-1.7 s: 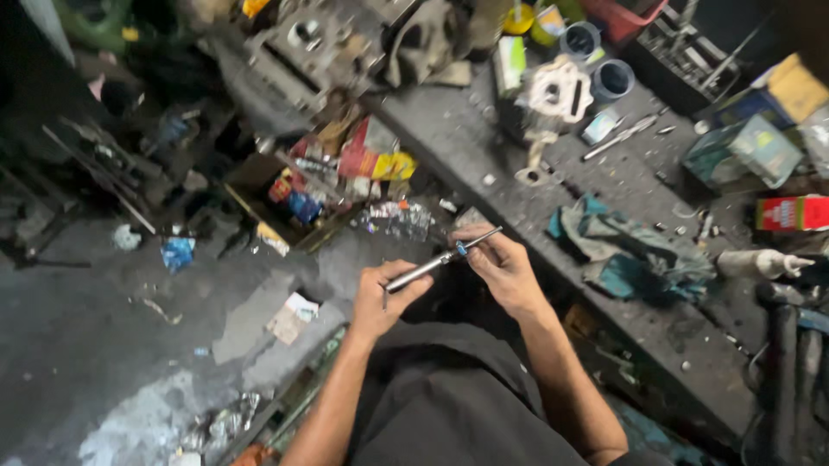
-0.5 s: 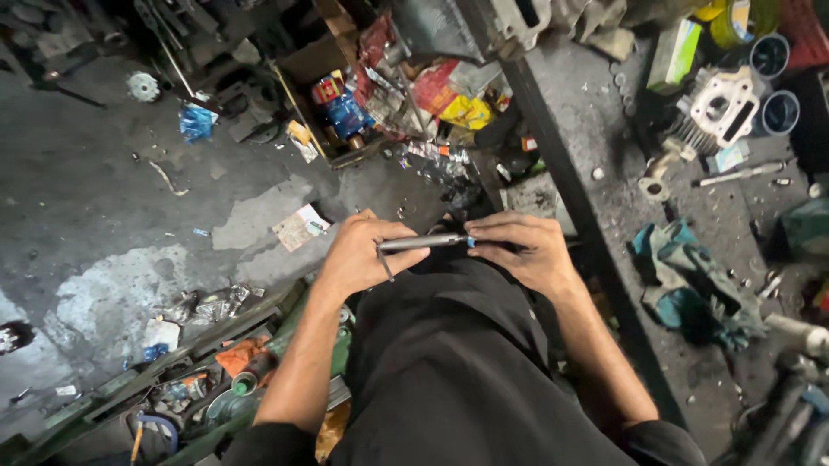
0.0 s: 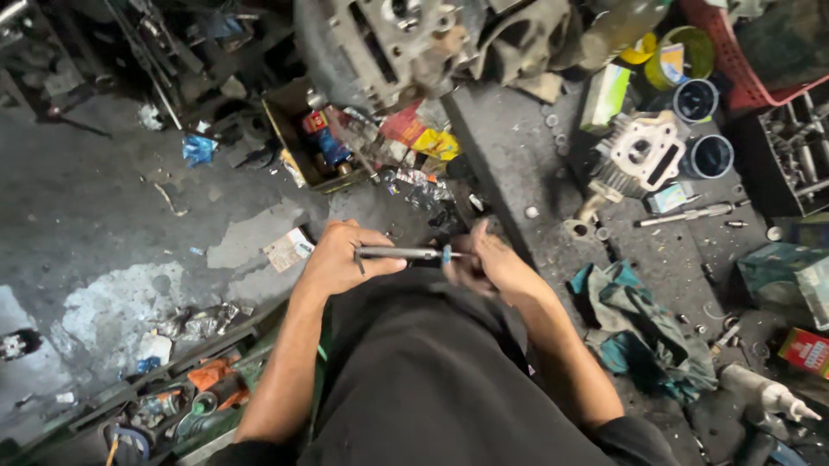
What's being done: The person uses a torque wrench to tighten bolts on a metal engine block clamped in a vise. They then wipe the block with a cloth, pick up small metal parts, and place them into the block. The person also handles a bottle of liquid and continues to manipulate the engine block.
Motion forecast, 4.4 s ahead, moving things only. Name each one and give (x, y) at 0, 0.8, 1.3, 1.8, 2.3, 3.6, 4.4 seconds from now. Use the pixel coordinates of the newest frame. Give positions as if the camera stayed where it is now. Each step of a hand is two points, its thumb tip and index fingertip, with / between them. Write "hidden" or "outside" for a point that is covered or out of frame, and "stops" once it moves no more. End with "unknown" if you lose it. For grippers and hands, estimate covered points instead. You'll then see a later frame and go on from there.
steel T-handle tool with blue cutter tip: (412, 254) (420, 214) (357, 191) (332, 172) (332, 167) (321, 172) (316, 169)
left hand: (400, 267)/(390, 252) (406, 230)/(397, 216) (341, 203)/(334, 189) (319, 183)/(313, 170) (315, 176)/(309, 164) (307, 186)/(305, 173) (306, 185)/(305, 168)
right hand: (479, 223)/(462, 278) (474, 184)/(469, 248) (433, 166)/(406, 200) (395, 152)/(376, 204) (385, 140)/(388, 203) (364, 178)/(355, 164) (347, 180)/(351, 162)

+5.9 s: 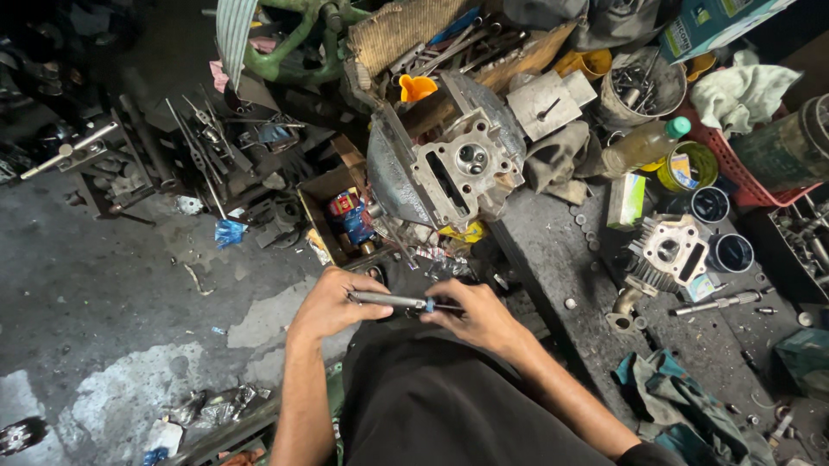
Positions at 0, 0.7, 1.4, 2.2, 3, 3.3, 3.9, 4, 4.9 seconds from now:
steel T-handle tool with blue cutter tip: (399, 302) (403, 274) (558, 300) (534, 188) (541, 213) (534, 186) (535, 181) (539, 191) (534, 175)
left hand: (386, 313)/(387, 295) (428, 315)/(418, 275) (484, 333)/(484, 262) (395, 227)/(391, 214) (438, 156)/(405, 118) (428, 156)/(401, 120) (494, 263)/(482, 274) (484, 268)/(476, 261) (618, 63)/(589, 119)
right hand: (429, 317)/(432, 295) (459, 385)/(458, 292) (582, 328)/(535, 287) (569, 198)/(528, 168) (528, 229)/(530, 234) (560, 181)/(535, 177) (571, 215)/(530, 164) (563, 219)/(542, 178) (600, 158)/(583, 133)

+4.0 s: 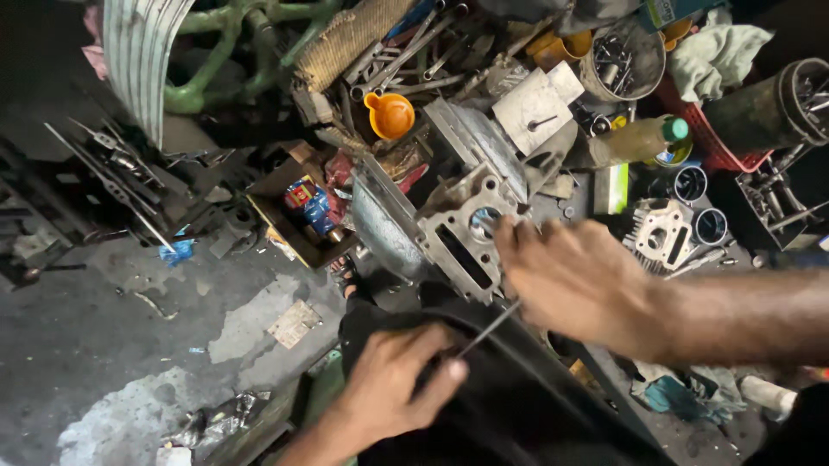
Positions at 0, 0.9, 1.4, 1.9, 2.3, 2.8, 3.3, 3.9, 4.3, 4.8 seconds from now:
steel T-handle tool with blue cutter tip: (516, 251) (515, 262) (503, 248) (531, 266) (535, 269) (511, 250) (536, 264) (495, 250) (534, 256) (519, 250)
left hand: (468, 366)/(456, 345) (617, 157)/(571, 179) (443, 336)/(433, 287) (662, 167)/(673, 174) (565, 245)/(492, 256) (481, 372)/(445, 286) (645, 235)/(646, 198) (462, 339)/(460, 311) (608, 202)/(603, 150) (549, 263)/(480, 269)
right hand: (543, 273)/(515, 221) (594, 257)/(566, 201) (547, 288)/(519, 238) (500, 285)/(482, 263) (665, 236)/(687, 171) (547, 305)/(524, 240) (517, 255)/(488, 231) (529, 279)/(508, 229) (513, 280)/(520, 259) (635, 243)/(664, 165)

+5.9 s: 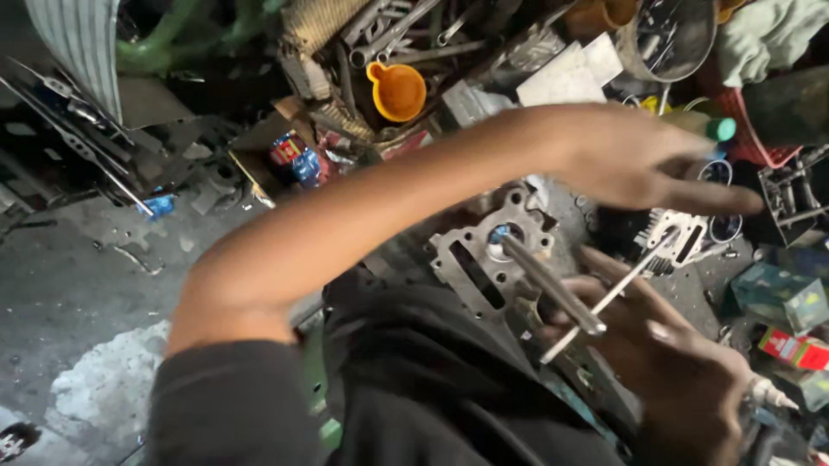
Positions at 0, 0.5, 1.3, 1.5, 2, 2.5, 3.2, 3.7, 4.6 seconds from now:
steel T-handle tool with blue cutter tip: (551, 282) (536, 264) (572, 278) (563, 269) (558, 289) (558, 286) (542, 278) (575, 280) (576, 301)
left hand: (767, 242)/(703, 192) (485, 354)/(483, 315) (798, 216)/(701, 172) (595, 336)/(530, 339) (529, 402)/(533, 313) (733, 215)/(641, 205) (476, 420)/(461, 332) (722, 241)/(711, 194) (535, 409)/(577, 283)
right hand: (626, 296)/(582, 262) (559, 291)/(556, 240) (719, 283)/(633, 254) (694, 303)/(747, 242) (575, 363)/(579, 282) (597, 282)/(557, 251) (574, 327)/(567, 264) (599, 289)/(544, 270) (584, 324)/(576, 279)

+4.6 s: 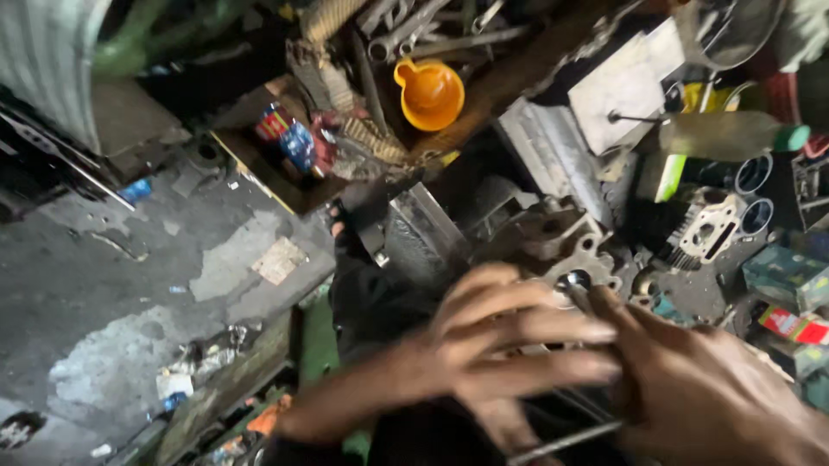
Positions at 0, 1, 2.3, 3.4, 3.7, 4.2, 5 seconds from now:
steel T-handle tool with blue cutter tip: (606, 339) (555, 287) (782, 314) (701, 233) (720, 271) (700, 321) (592, 347)
left hand: outside/(622, 341) (515, 402)/(493, 337) (291, 295)/(285, 299) (332, 274)/(320, 265) (468, 282)/(439, 208) (388, 337)/(366, 346) (320, 292)/(276, 278)
right hand: (608, 354)/(599, 299) (557, 306)/(575, 264) (777, 366)/(725, 340) (680, 258)/(679, 247) (697, 297)/(692, 286) (673, 339)/(677, 324) (584, 354)/(584, 323)

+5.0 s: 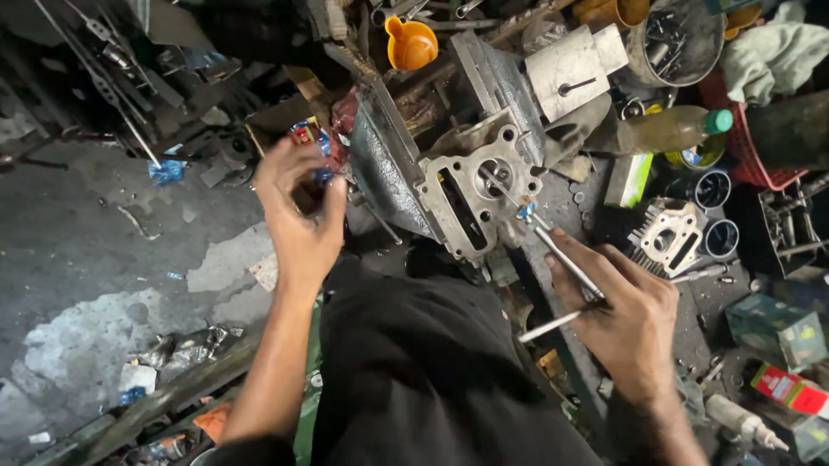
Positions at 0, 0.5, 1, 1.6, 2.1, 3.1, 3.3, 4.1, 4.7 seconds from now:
steel T-handle tool with blue cutter tip: (565, 259) (552, 199) (569, 221) (576, 237) (556, 221) (531, 200) (543, 215) (610, 298) (671, 236)
left hand: (331, 175)/(299, 147) (446, 271)/(447, 252) (571, 302)/(566, 196) (603, 213)/(517, 226) (477, 316)/(496, 230) (462, 301)/(444, 300) (473, 279)/(480, 253) (570, 59)/(584, 50) (321, 292)/(316, 295)
right hand: (557, 268)/(560, 234) (592, 217)/(547, 171) (585, 297)/(585, 236) (659, 231)/(703, 151) (578, 293)/(567, 202) (529, 226)/(529, 168) (546, 271)/(567, 229) (678, 275)/(618, 275) (630, 265)/(660, 243)

